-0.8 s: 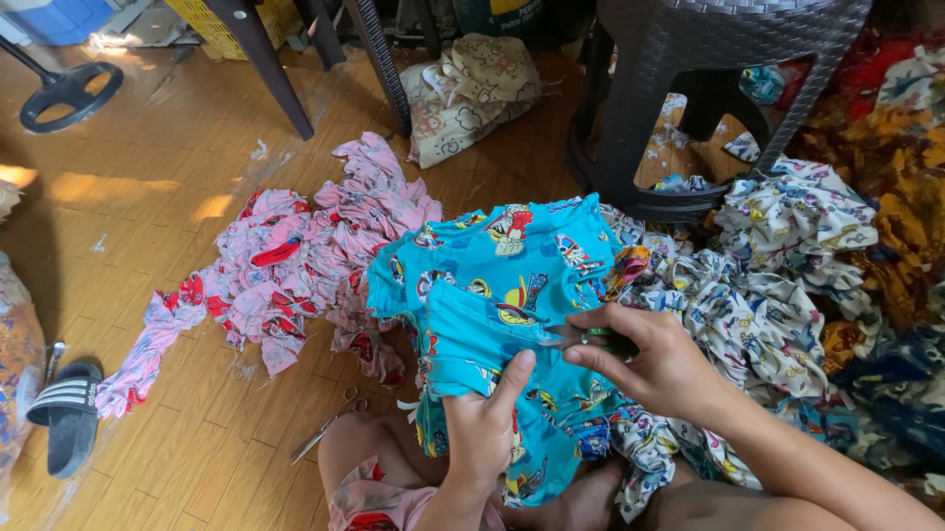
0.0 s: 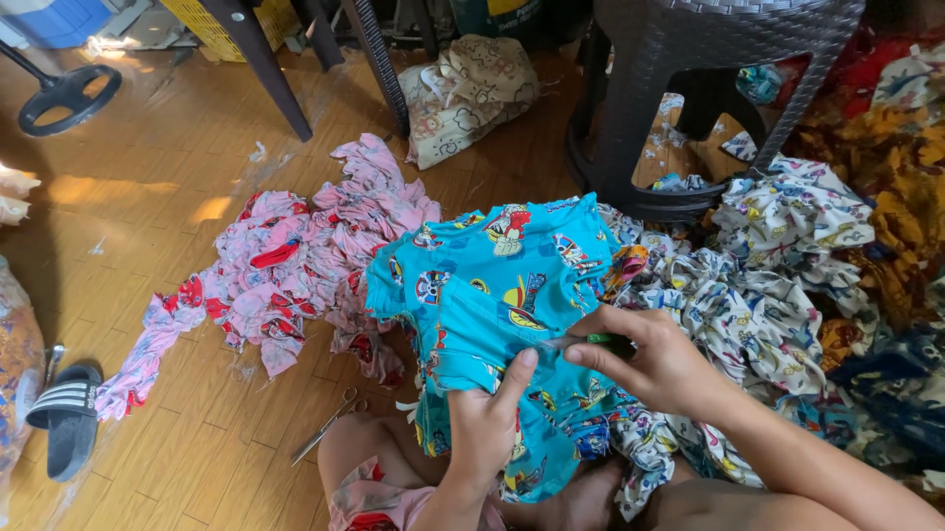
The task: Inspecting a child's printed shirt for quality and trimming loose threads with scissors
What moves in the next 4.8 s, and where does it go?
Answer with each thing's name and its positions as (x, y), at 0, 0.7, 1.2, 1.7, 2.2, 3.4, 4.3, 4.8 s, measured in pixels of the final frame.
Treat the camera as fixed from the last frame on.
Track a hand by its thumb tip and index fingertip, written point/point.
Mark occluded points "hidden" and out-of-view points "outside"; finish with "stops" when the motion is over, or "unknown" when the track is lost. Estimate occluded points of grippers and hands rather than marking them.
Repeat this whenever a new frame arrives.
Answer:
turquoise cartoon-print child's shirt: (502, 381) (550, 437) (511, 412) (528, 401) (506, 381) (540, 358) (501, 317) (474, 266)
small thread snips: (576, 344) (670, 304) (578, 354) (580, 332) (573, 345) (791, 192) (593, 312) hidden
left hand: (531, 357)/(496, 314) (463, 438)/(423, 448) (521, 390)/(527, 372) (496, 393)/(517, 367) (507, 359)/(478, 312) (412, 358)/(407, 341) (533, 415)/(512, 393) (325, 274)/(329, 274)
right hand: (571, 359)/(566, 339) (651, 339)/(635, 301) (554, 391)/(540, 359) (550, 350)/(551, 341) (568, 363)/(558, 322) (738, 194)/(739, 204) (565, 329)/(556, 335) (650, 208)/(622, 183)

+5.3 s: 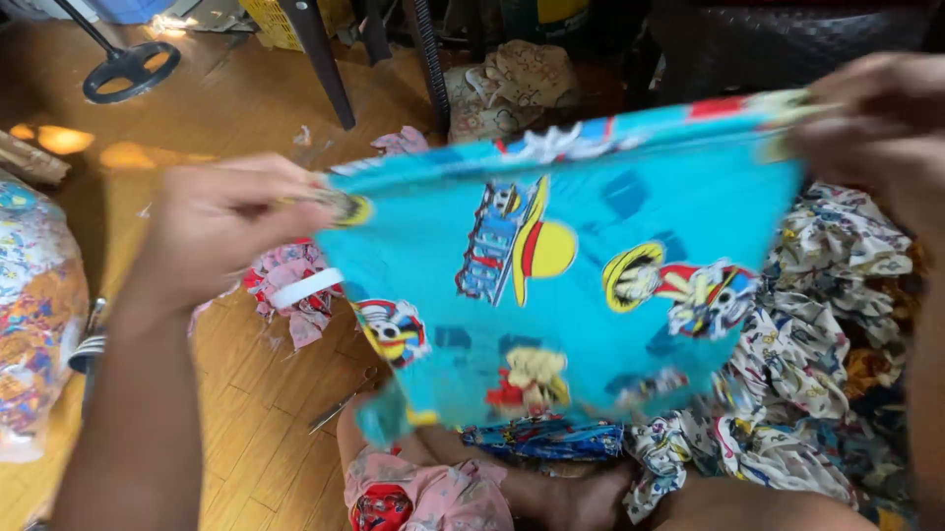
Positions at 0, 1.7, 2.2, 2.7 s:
turquoise cartoon-print child's shirt: (546, 265) (528, 309) stops
small thread snips: hidden (777, 255) (917, 254) outside
left hand: (323, 210)/(326, 205) (382, 292)/(371, 284) unknown

